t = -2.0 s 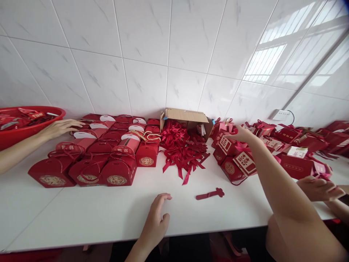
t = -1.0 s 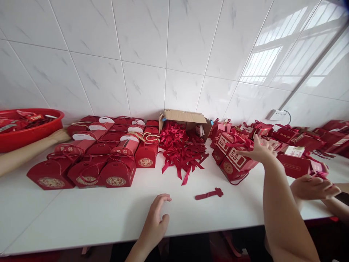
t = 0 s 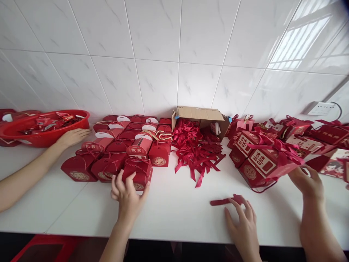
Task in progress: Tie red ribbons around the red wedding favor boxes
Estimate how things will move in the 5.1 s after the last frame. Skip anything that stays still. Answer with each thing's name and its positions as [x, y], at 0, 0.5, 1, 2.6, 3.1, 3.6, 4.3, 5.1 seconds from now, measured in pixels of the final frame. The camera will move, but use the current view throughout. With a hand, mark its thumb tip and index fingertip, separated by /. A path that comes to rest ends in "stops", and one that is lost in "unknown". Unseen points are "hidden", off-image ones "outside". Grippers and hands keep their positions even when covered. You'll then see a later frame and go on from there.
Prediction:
red favor box with cord handles: [137, 174] [170, 193] [178, 207] [176, 201] [176, 201] [176, 201] [177, 204] [178, 204]
red satin ribbon: hidden hidden hidden [204, 179] [212, 168] [212, 179] [211, 204] [208, 203]
left hand: [146, 182]/[137, 175] [172, 210]/[165, 190] [181, 226]/[162, 197] unknown
right hand: [227, 209]/[229, 200] [225, 206]/[225, 194] [189, 197]/[186, 190] [203, 180]/[200, 181] [213, 172]/[211, 173] unknown

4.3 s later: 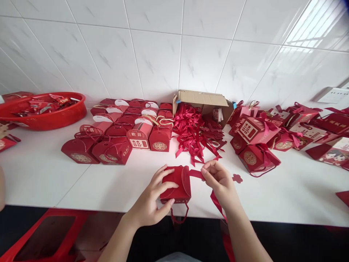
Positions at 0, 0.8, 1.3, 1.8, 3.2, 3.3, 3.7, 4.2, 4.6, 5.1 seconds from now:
red satin ribbon: [210, 186] [207, 185] [195, 175] [228, 193] [167, 178] [167, 178] [160, 182] [158, 179] [178, 178] [181, 182]
left hand: [168, 198]/[177, 189] [174, 184]/[179, 182] [172, 177]/[176, 179] [164, 191]/[159, 178] [153, 188]/[144, 182] [153, 189]/[145, 181] [151, 182]/[153, 179] [120, 182]/[118, 182] [163, 176]/[164, 186] [162, 177]/[152, 189]
right hand: [201, 169]/[203, 172] [200, 172]/[202, 175] [193, 172]/[193, 171] [265, 199]/[252, 199] [175, 180]/[173, 186] [174, 180]/[172, 186] [167, 181]/[166, 189] [199, 176]/[195, 168] [194, 180]/[191, 179] [203, 180]/[202, 180]

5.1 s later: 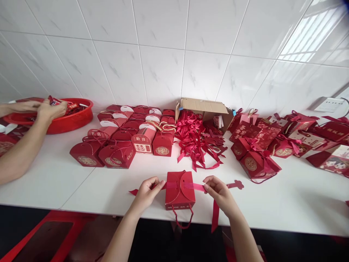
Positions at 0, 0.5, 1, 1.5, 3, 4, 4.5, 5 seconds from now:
red satin ribbon: [184, 186] [181, 184] [171, 181] [179, 182] [191, 176] [189, 161] [184, 161] [185, 160]
left hand: [166, 180]/[155, 192] [150, 194]/[156, 198] [146, 189]/[151, 182] [147, 190]/[147, 188] [173, 148]/[170, 145] [191, 162]/[191, 163] [179, 154]/[183, 149] [179, 153]/[184, 143]
right hand: [205, 184]/[204, 184] [208, 190]/[206, 194] [203, 188]/[199, 190] [211, 186]/[210, 186] [220, 145]/[216, 153] [195, 168]/[186, 162] [200, 165]/[184, 168] [203, 156]/[185, 156]

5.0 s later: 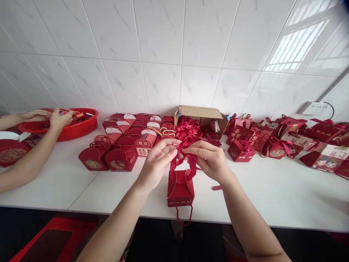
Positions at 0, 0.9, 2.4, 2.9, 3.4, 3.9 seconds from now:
red satin ribbon: [182, 156] [182, 159] [181, 182] [182, 185] [186, 179] [179, 181]
left hand: [177, 150]/[181, 143] [162, 152]/[160, 140] [173, 180]/[168, 189] [168, 179]/[162, 184] [180, 176]/[180, 170] [169, 184]/[171, 175]
right hand: [197, 152]/[182, 153] [210, 159]/[203, 156] [192, 181]/[198, 191] [200, 184]/[203, 193] [198, 180]/[196, 183] [184, 179]/[182, 183]

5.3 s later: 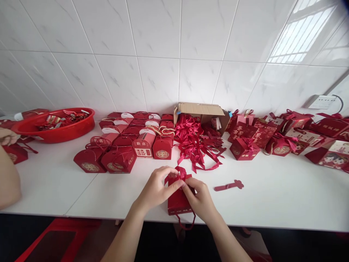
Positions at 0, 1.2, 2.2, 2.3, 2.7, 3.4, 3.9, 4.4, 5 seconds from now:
red favor box with cord handles: [181, 196] [180, 196] [180, 204] stops
red satin ribbon: [180, 177] [180, 180] [184, 192] [184, 192] [186, 195] [186, 204] stops
left hand: [182, 179]/[180, 176] [176, 184]/[179, 185] [177, 190]/[180, 193] [176, 190]/[179, 193] [176, 191]/[179, 194] [169, 186]/[174, 189] [172, 185]/[177, 189] [171, 188]/[179, 185] [174, 186]/[177, 194]
right hand: [182, 182]/[184, 195] [185, 187]/[181, 186] [191, 188]/[185, 180] [191, 188]/[185, 187] [185, 181]/[184, 173] [193, 193]/[178, 201] [190, 194]/[177, 201] [188, 194]/[177, 204] [189, 193]/[176, 204]

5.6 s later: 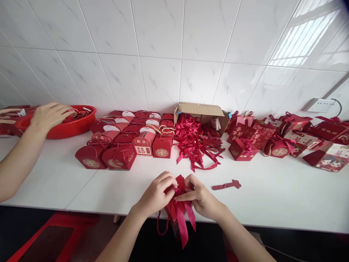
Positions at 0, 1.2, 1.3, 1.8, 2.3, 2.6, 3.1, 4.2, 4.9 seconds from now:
red satin ribbon: [181, 202] [178, 203] [178, 203] [179, 197] [181, 195] [181, 194] [182, 195] [183, 196] [180, 199]
left hand: [170, 186]/[175, 191] [176, 190]/[169, 196] [175, 187]/[168, 194] [179, 189]/[167, 193] [181, 195]/[168, 195] [182, 188]/[169, 195] [181, 194]/[171, 196] [184, 199]/[176, 196] [175, 176]/[171, 191]
right hand: [185, 196]/[173, 202] [185, 196]/[172, 201] [187, 194]/[172, 199] [186, 188]/[187, 188] [189, 180]/[194, 181] [189, 181]/[194, 181] [191, 181]/[198, 182] [194, 178]/[195, 177] [180, 190]/[179, 189]

